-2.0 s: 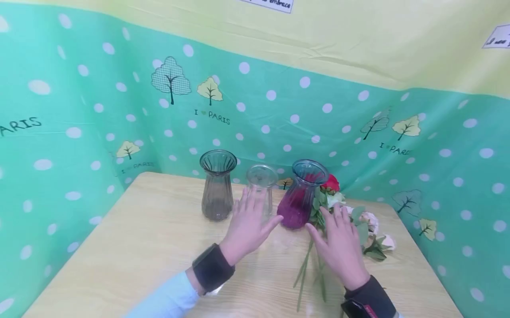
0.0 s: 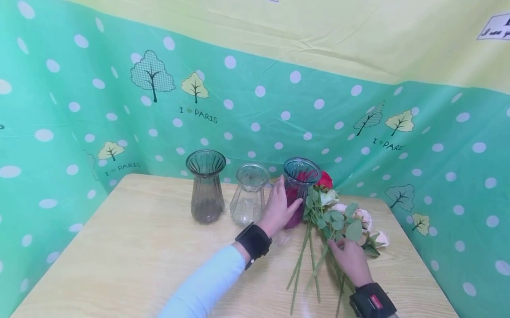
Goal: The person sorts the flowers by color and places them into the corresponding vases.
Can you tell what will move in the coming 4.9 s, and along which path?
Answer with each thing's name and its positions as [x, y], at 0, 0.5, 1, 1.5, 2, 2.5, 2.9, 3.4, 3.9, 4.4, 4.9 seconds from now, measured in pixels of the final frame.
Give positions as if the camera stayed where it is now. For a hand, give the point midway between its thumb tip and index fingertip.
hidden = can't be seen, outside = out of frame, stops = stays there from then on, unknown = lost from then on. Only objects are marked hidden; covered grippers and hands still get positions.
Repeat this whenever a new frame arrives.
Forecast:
pink rose spray with two blooms and a bud: [347, 223] [348, 225] [347, 224] [347, 221] [347, 216] [369, 194] [387, 176] [399, 169] [386, 155] [365, 147] [364, 147]
right hand: [332, 247] [330, 246] [330, 245] [333, 240] [343, 234] [353, 208] [377, 176] [380, 167] [360, 155] [337, 161] [332, 161]

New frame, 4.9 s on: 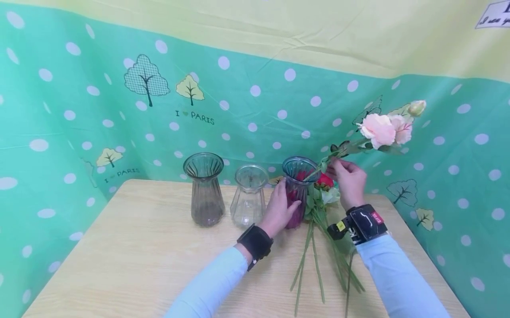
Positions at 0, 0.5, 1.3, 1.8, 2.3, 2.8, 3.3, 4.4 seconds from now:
pink rose spray with two blooms and a bud: [363, 143] [357, 142] [351, 145] [341, 149] [326, 156] stops
right hand: [331, 159] [341, 152] [339, 150] [330, 158] [317, 163] [321, 171] [350, 197] [352, 255]

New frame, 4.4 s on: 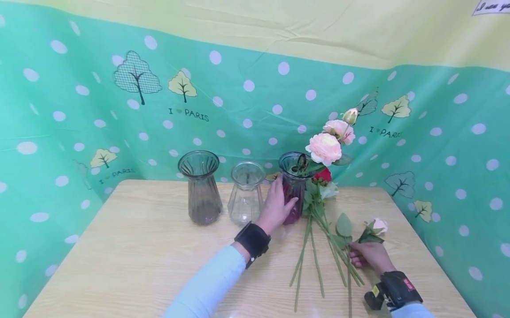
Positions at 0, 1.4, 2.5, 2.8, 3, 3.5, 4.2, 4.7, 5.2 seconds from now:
single pale pink rose: [355, 246] [401, 143] [355, 161] [344, 170] [343, 172] [345, 167] [334, 163] stops
right hand: [350, 250] [391, 142] [333, 166] [320, 178] [321, 179] [341, 167] [321, 170] [322, 171] [330, 187]

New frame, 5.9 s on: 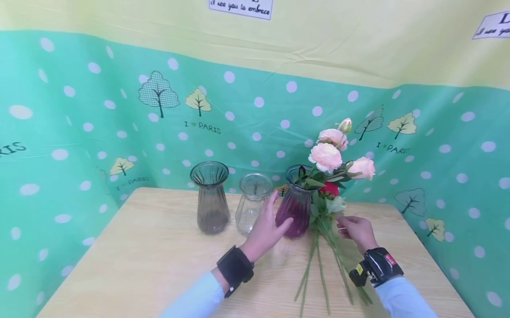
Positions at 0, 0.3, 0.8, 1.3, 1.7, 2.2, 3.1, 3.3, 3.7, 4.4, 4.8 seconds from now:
red rose: [328, 192] [328, 192] [328, 192] [328, 192] [328, 192] [327, 192] [369, 205] [375, 202] [363, 199] [344, 192] [329, 186]
left hand: [282, 205] [268, 209] [248, 205] [244, 202] stops
right hand: [338, 221] [337, 221] [335, 221] [332, 222] [330, 222] [329, 220] [353, 209] [357, 203] [349, 198] [322, 192] [304, 186]

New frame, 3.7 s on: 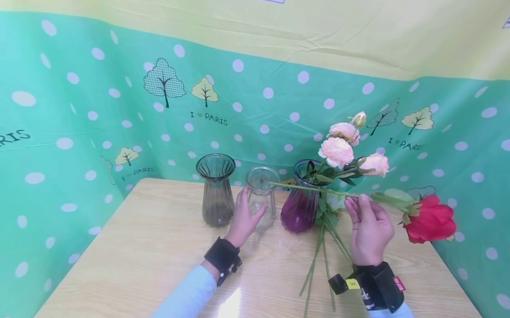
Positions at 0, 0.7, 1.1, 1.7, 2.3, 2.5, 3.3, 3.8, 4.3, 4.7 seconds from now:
red rose: [379, 199] [358, 191] [339, 184] [313, 169] [293, 165] [290, 163] stops
right hand: [361, 196] [333, 190] [314, 183] [292, 174] [276, 172] [275, 172] [285, 188] [331, 206] [336, 227] [330, 220]

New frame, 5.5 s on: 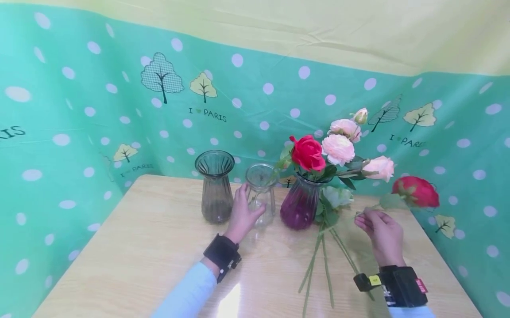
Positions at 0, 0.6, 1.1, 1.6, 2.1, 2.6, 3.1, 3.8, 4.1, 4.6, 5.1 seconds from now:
red rose: [381, 205] [404, 197] [378, 182] [342, 171] [316, 167] [298, 172] [299, 169] stops
right hand: [365, 212] [374, 190] [340, 176] [306, 171] [286, 172] [274, 185] [274, 181] [301, 195] [326, 203] [338, 216] [336, 225]

